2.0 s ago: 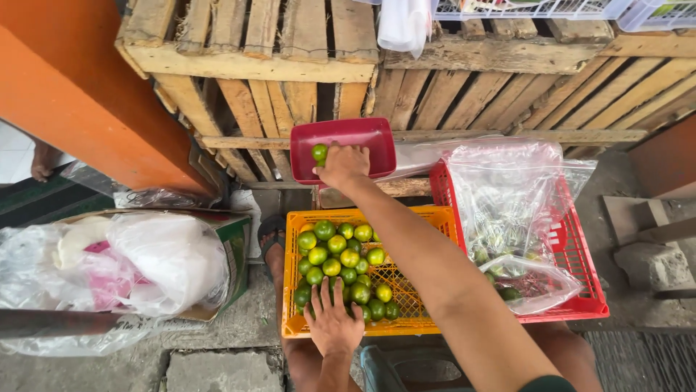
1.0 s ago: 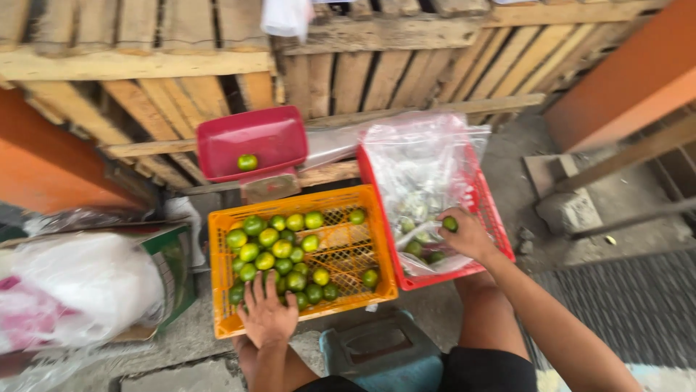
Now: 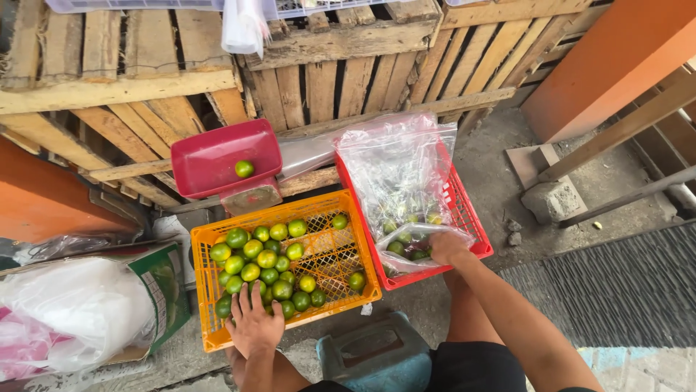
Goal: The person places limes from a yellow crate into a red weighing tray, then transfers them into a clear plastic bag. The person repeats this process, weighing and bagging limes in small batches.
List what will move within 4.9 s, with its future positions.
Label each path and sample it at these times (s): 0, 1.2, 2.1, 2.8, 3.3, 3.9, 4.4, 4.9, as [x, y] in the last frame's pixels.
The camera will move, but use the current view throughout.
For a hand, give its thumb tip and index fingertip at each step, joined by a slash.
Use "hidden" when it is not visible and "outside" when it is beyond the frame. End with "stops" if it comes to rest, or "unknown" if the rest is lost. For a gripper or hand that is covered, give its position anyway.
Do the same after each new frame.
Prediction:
yellowish lime: [245, 169] [257, 162] [441, 239] [411, 250] stops
left hand: [276, 302]/[256, 282] [275, 301]/[256, 279] [277, 303]/[257, 282] [276, 304]/[257, 284] [277, 304]/[258, 283] [276, 305]/[257, 283] [276, 305]/[255, 283] [329, 285]/[319, 264]
right hand: [438, 248]/[435, 244] [228, 168]/[243, 166] [436, 249]/[436, 236] [424, 255]/[415, 252] [423, 255]/[415, 250] [430, 249]/[429, 247] [433, 245]/[433, 241] [453, 238]/[448, 232]

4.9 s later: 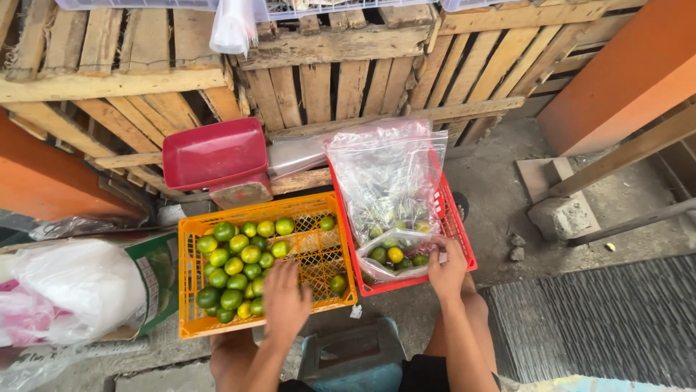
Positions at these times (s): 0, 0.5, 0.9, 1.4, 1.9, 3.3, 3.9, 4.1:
clear zip bag of limes: [400, 255] [407, 253] [408, 253] [418, 252] [410, 262] [410, 256] stops
left hand: [305, 283]/[298, 261] [374, 260]/[367, 247] [376, 261]/[375, 252] [378, 264]/[379, 255] [365, 265]/[364, 255] [362, 258]/[358, 254] [361, 261]/[361, 256] [360, 259]/[355, 254]
right hand: [437, 246]/[433, 239] [435, 251]/[435, 242] [433, 247]/[436, 245] [442, 245]/[430, 234] [448, 266]/[440, 250] [459, 249]/[454, 236] [466, 252]/[463, 237] [473, 244]/[469, 231]

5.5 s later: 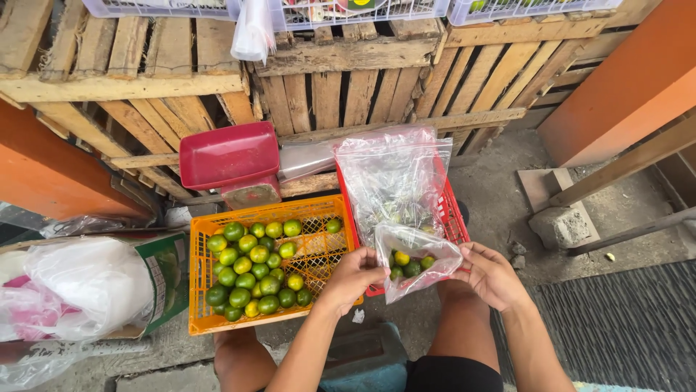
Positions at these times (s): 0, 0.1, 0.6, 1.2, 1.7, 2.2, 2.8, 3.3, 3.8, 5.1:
left hand: [388, 274]/[386, 265] [387, 277]/[384, 270] [351, 266]/[351, 264] [364, 275]/[362, 262] [369, 275]/[369, 262] [340, 262]/[339, 257] [334, 258]/[342, 250] [338, 259]/[345, 254] [342, 266]/[352, 253] [345, 252]/[347, 251]
right hand: [463, 250]/[455, 250] [458, 259]/[454, 253] [481, 262]/[480, 252] [476, 269]/[470, 251] [473, 264]/[463, 255] [506, 261]/[502, 253] [501, 253]/[501, 247] [491, 257]/[484, 249] [504, 257]/[494, 247] [506, 244]/[505, 241]

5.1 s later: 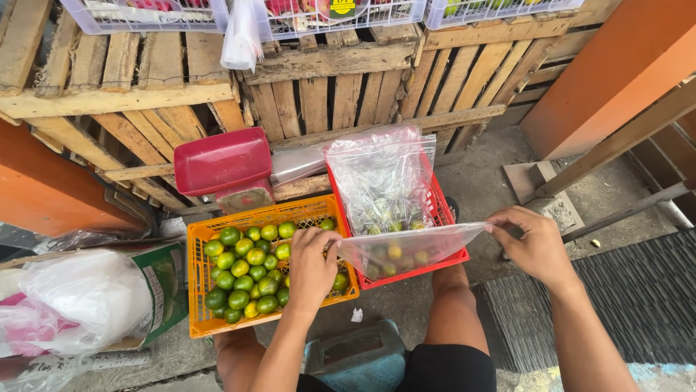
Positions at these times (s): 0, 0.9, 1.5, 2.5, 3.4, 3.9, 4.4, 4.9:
clear zip bag of limes: [405, 250] [403, 230] [397, 209] [390, 223] [386, 212] [383, 207] stops
left hand: [338, 243]/[340, 243] [341, 219]/[350, 212] [415, 259]/[419, 252] [399, 222]/[386, 208] [376, 194]/[372, 171] [258, 284]/[237, 267] [258, 293]/[231, 276] [254, 296]/[242, 273]
right hand: [488, 227]/[487, 224] [466, 197]/[464, 189] [451, 166]/[445, 170] [393, 216]/[407, 220] [398, 207]/[396, 188] [329, 274]/[332, 242] [334, 274]/[335, 245] [338, 271]/[338, 247]

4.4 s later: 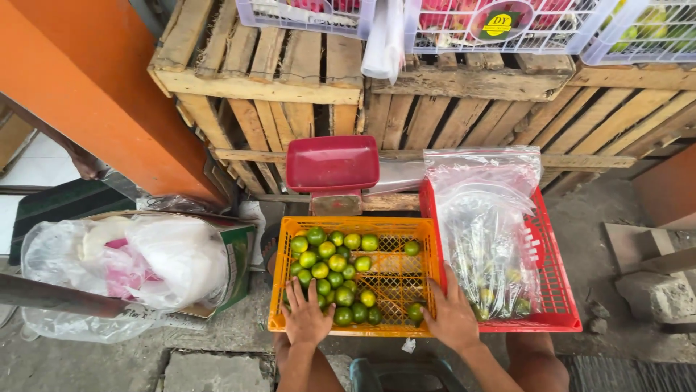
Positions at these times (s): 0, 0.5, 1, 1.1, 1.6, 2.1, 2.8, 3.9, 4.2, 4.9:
green lime: [415, 311] [415, 311] [415, 311] [415, 311] [387, 249] [351, 170] [320, 171] stops
green lime: [411, 247] [411, 247] [411, 247] [411, 247] [411, 247] [411, 247] [411, 247] [348, 186] [321, 176] [321, 176]
left hand: [335, 304]/[311, 279] [331, 306]/[323, 280] [348, 318]/[337, 291] [348, 318]/[337, 291] [346, 319]/[333, 289] stops
right hand: [420, 308]/[427, 277] [424, 305]/[429, 279] [426, 306]/[430, 281] [422, 305]/[418, 283] [411, 321]/[414, 320] [344, 178]/[339, 167] [374, 203]/[366, 205] [355, 200]/[356, 179] [358, 180]/[353, 166] [359, 277]/[360, 251]

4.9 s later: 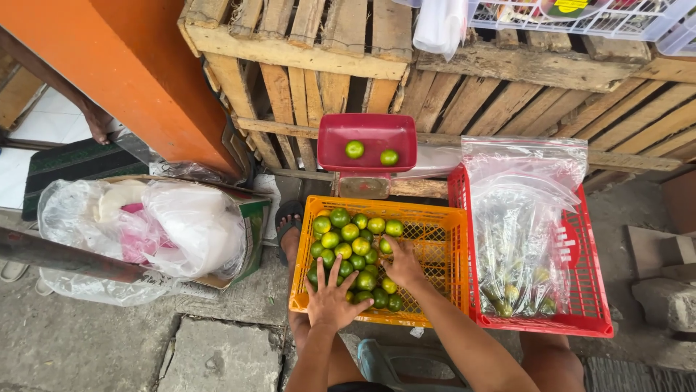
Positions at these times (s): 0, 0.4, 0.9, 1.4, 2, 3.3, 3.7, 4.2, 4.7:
light green lime: [386, 246] [386, 246] [388, 143] [386, 152] stops
yellow-green lime: [388, 284] [388, 284] [388, 284] [388, 284] [389, 281] [371, 141] stops
light green lime: [394, 228] [394, 228] [394, 228] [394, 228] [394, 228] [395, 227] [392, 229] [386, 177] [394, 136]
right hand: [382, 262]/[384, 235] [378, 254]/[383, 234] [396, 157]/[385, 132] [414, 195]/[403, 192] [383, 286]/[382, 277] [396, 234]/[390, 214] [390, 244]/[387, 220] [386, 191]/[386, 166] [412, 149]/[407, 136]

